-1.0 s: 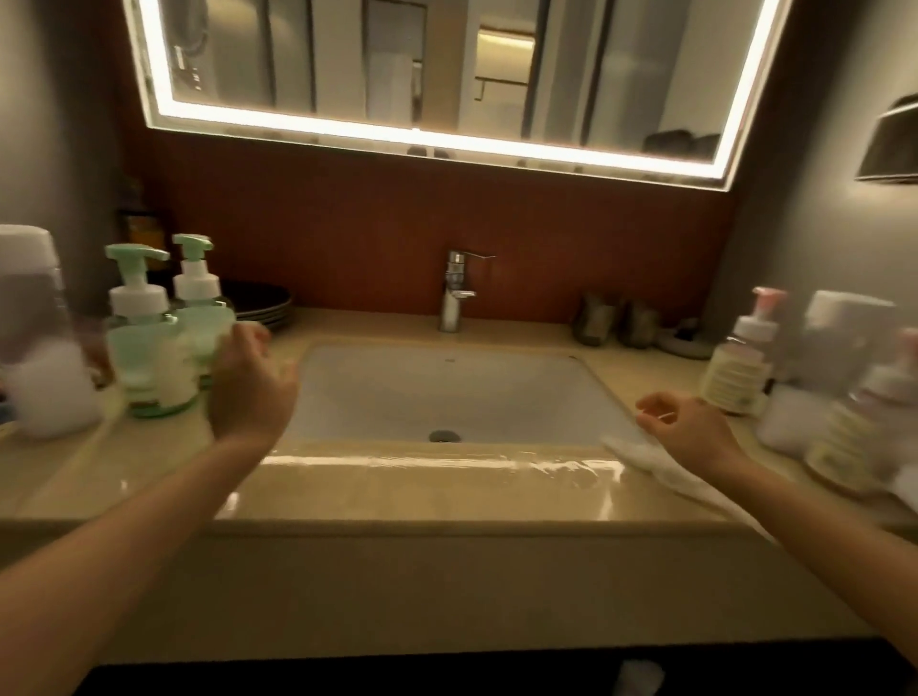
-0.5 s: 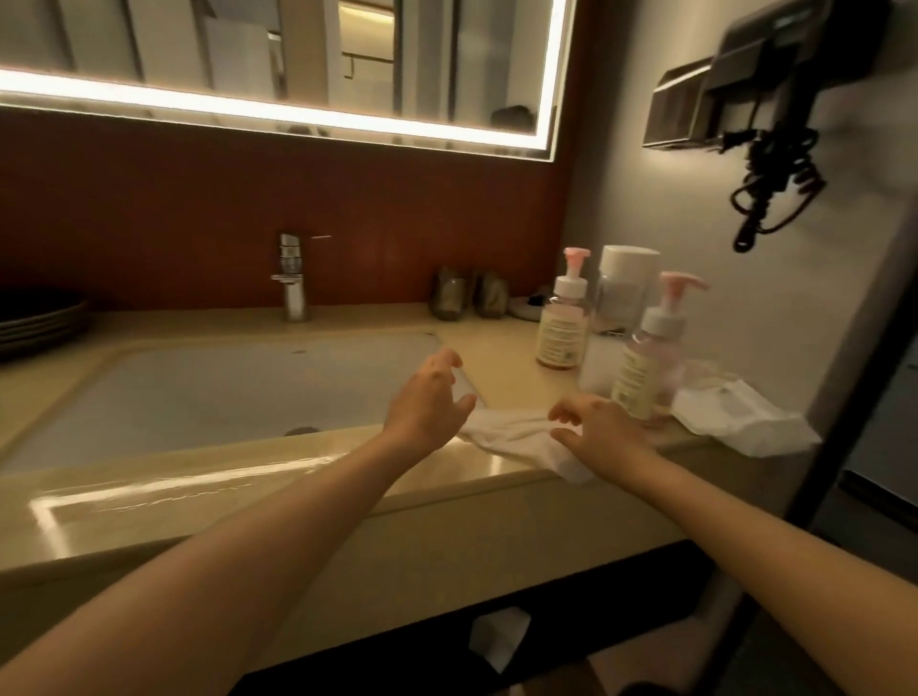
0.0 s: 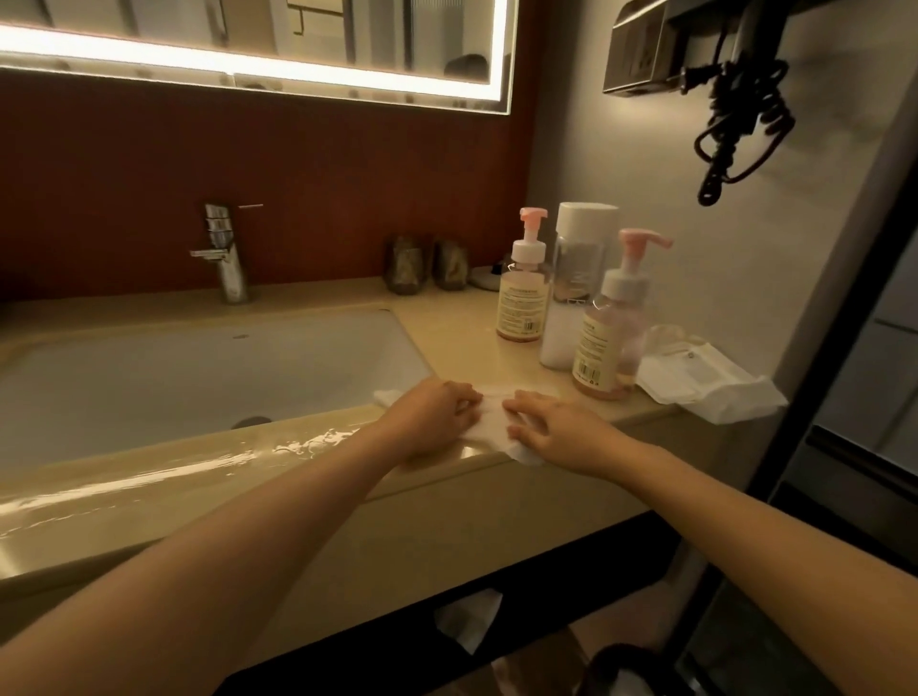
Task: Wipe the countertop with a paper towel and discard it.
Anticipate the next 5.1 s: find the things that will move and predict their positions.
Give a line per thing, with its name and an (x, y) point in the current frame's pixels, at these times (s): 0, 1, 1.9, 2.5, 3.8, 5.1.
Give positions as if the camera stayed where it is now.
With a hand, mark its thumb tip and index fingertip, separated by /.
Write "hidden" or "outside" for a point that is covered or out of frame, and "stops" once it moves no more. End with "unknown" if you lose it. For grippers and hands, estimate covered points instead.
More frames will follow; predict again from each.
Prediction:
white paper towel: (492, 422) outside outside outside outside (502, 409)
left hand: (480, 404)/(482, 389) outside outside outside outside (474, 417)/(480, 406)
right hand: (503, 424)/(498, 395) outside outside outside outside (517, 415)/(514, 388)

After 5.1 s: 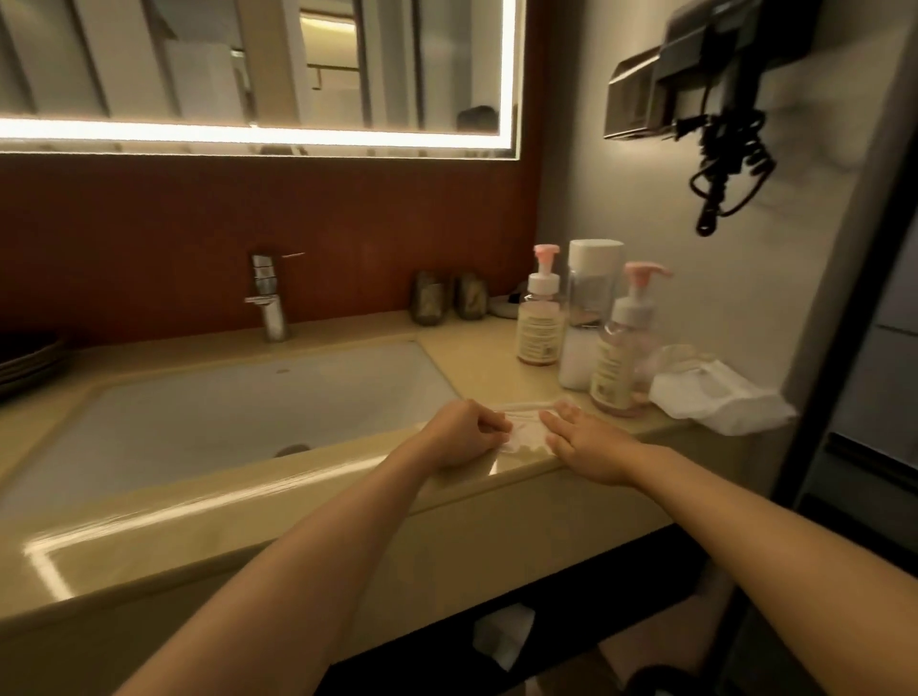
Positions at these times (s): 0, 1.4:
white paper towel: (526, 429) (700, 689)
left hand: (503, 436)/(508, 426) (640, 630)/(648, 646)
right hand: (543, 433)/(538, 409) (766, 688)/(776, 693)

